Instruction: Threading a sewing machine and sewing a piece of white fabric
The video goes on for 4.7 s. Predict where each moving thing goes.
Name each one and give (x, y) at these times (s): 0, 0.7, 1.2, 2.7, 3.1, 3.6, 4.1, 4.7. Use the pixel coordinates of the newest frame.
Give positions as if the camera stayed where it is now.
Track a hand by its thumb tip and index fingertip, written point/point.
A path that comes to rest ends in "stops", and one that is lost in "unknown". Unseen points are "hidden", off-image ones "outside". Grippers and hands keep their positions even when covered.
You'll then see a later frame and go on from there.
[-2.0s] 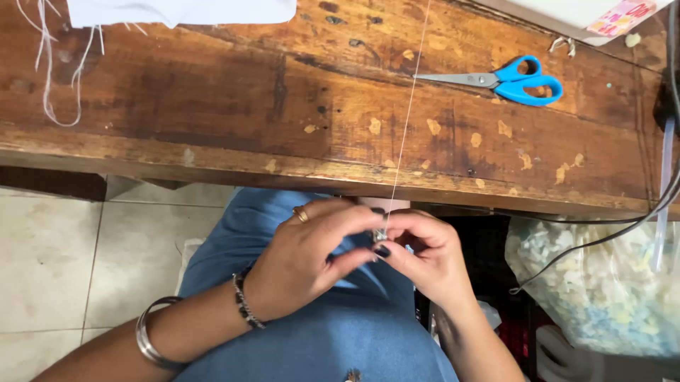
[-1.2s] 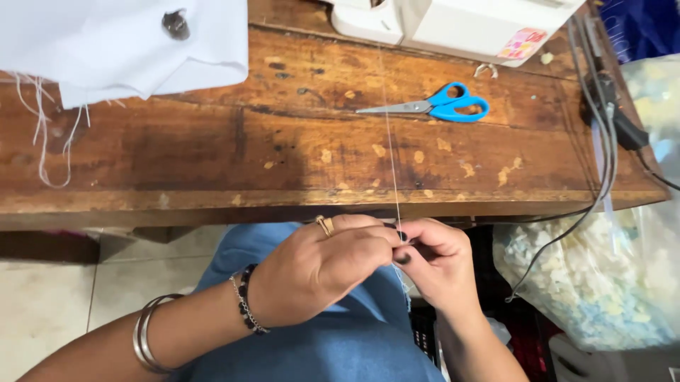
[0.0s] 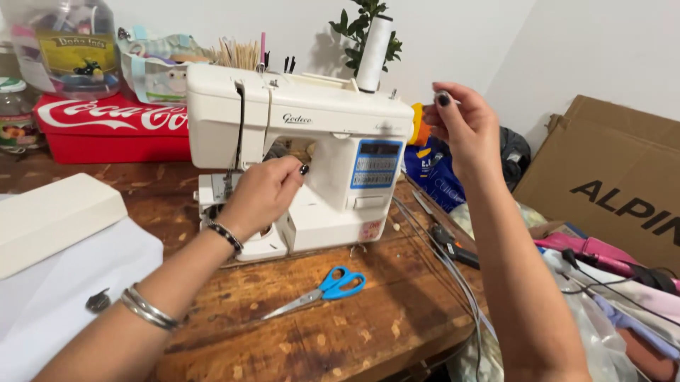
small metal bobbin: (439, 99) (394, 90) (394, 98) (390, 90) stops
strand of white thread: hidden (289, 65) (287, 68) (322, 35) hidden hidden hidden hidden
left hand: (300, 176)/(297, 184) (322, 78)/(346, 92) (313, 74)/(333, 87) (348, 89)/(342, 110) (353, 111)/(339, 130) (372, 140)/(362, 153) (380, 150)/(367, 160) (377, 147)/(363, 159)
right hand: (441, 95)/(437, 86) (392, 78)/(390, 81) (394, 83)/(387, 92) (404, 89)/(388, 87) (413, 85)/(398, 92) (426, 80)/(401, 90) (420, 85)/(397, 88) (414, 83)/(400, 93)

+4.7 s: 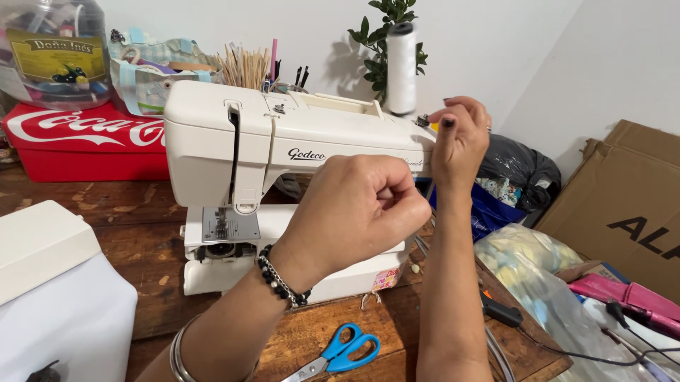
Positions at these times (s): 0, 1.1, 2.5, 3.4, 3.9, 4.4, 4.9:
left hand: (408, 204)/(391, 219) (415, 201)/(397, 215) (409, 202)/(391, 218) (417, 203)/(395, 218) (414, 206)/(396, 221) (417, 218)/(396, 232) (416, 217)/(397, 233)
right hand: (452, 116)/(431, 122) (453, 116)/(432, 119) (454, 115)/(419, 113) (467, 115)/(435, 121) (456, 115)/(422, 113) (456, 112)/(428, 116) (467, 112)/(430, 118)

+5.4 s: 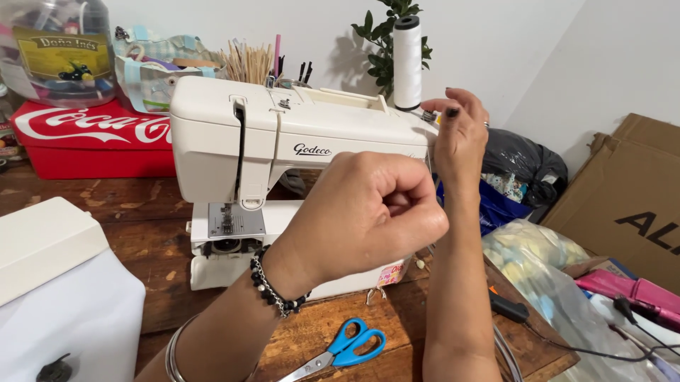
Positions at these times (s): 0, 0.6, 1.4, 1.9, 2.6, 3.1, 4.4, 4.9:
left hand: (426, 215)/(406, 231) (428, 214)/(406, 232) (426, 202)/(404, 221) (421, 200)/(401, 222) (422, 226)/(401, 239) (422, 231)/(405, 243) (425, 234)/(407, 246) (428, 205)/(405, 225)
right hand: (456, 109)/(424, 107) (469, 110)/(434, 116) (460, 111)/(427, 109) (460, 108)/(432, 112) (456, 107)/(423, 109) (466, 105)/(437, 116) (470, 107)/(438, 117) (460, 106)/(426, 110)

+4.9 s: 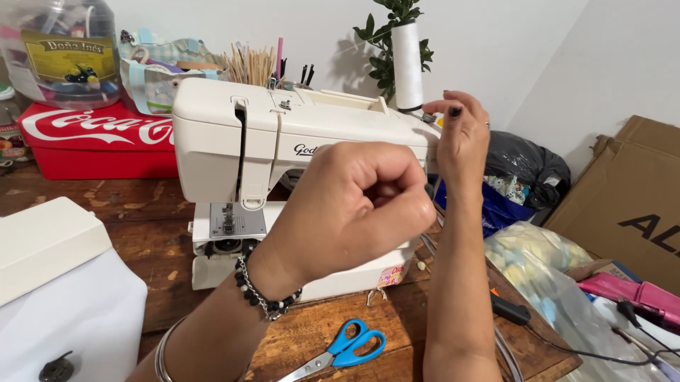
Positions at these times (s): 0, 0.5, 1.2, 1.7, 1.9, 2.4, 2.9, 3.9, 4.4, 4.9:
left hand: (425, 203)/(402, 222) (420, 199)/(403, 217) (419, 206)/(399, 224) (419, 215)/(401, 232) (419, 211)/(399, 227) (425, 209)/(405, 226) (422, 211)/(405, 228) (419, 208)/(400, 224) (419, 214)/(400, 229) (424, 222)/(406, 236)
right hand: (458, 105)/(425, 110) (457, 106)/(429, 110) (456, 105)/(425, 110) (456, 105)/(424, 110) (468, 107)/(434, 116) (456, 107)/(423, 111) (462, 106)/(428, 111) (467, 105)/(432, 117) (456, 104)/(423, 108) (462, 106)/(437, 118)

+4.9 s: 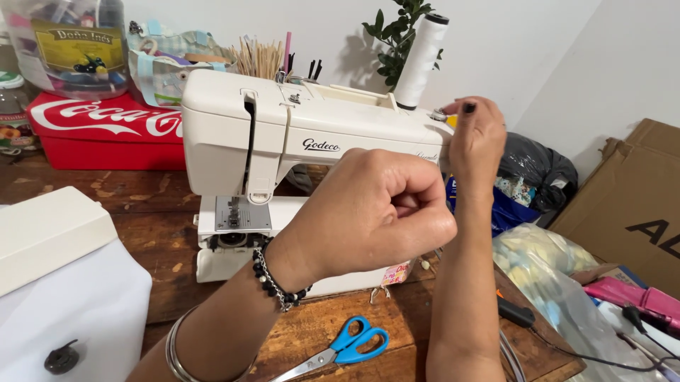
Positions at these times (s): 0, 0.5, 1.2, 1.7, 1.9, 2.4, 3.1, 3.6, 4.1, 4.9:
small metal bobbin: (439, 115) (437, 115) (438, 115) (437, 115) (437, 115) (438, 115) (441, 113) (457, 86) outside (455, 76)
left hand: (434, 220)/(415, 234) (432, 215)/(413, 229) (432, 209)/(415, 226) (430, 208)/(409, 224) (431, 212)/(410, 228) (431, 211)/(414, 228) (418, 190)/(400, 213) (393, 153)/(388, 173) (388, 140)/(354, 27) (275, 49)/(300, 76)
right hand: (473, 103)/(445, 115) (481, 103)/(446, 113) (470, 106)/(441, 111) (473, 105)/(444, 112) (479, 107)/(445, 115) (475, 106)/(451, 119) (464, 101)/(441, 111) (457, 77)/(453, 81) outside (455, 82)/(456, 62)

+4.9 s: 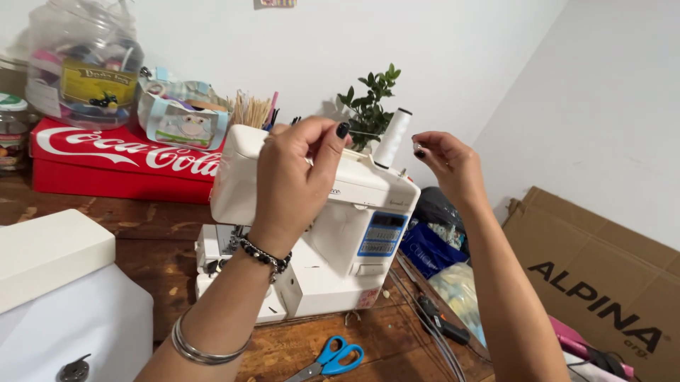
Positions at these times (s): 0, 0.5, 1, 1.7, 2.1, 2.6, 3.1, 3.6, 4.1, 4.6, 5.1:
small metal bobbin: (416, 146) (403, 169) (401, 170) stops
left hand: (342, 129)/(347, 142) (340, 133)/(342, 148) (361, 144)/(364, 163) (351, 194)/(341, 208) (358, 207)/(345, 225) (375, 237)/(357, 250) (385, 223)/(373, 246) (384, 225)/(372, 248) (383, 228)/(367, 246) (380, 246)/(367, 258) (379, 241)/(370, 256)
right hand: (416, 150)/(417, 138) (405, 166)/(401, 158) (409, 164)/(398, 163) (419, 167)/(405, 168) (419, 167)/(405, 170) (416, 172)/(405, 173) (417, 176)/(404, 172) (419, 178)/(400, 171) (418, 177)/(397, 169) (418, 177)/(395, 166) (419, 176)/(403, 170)

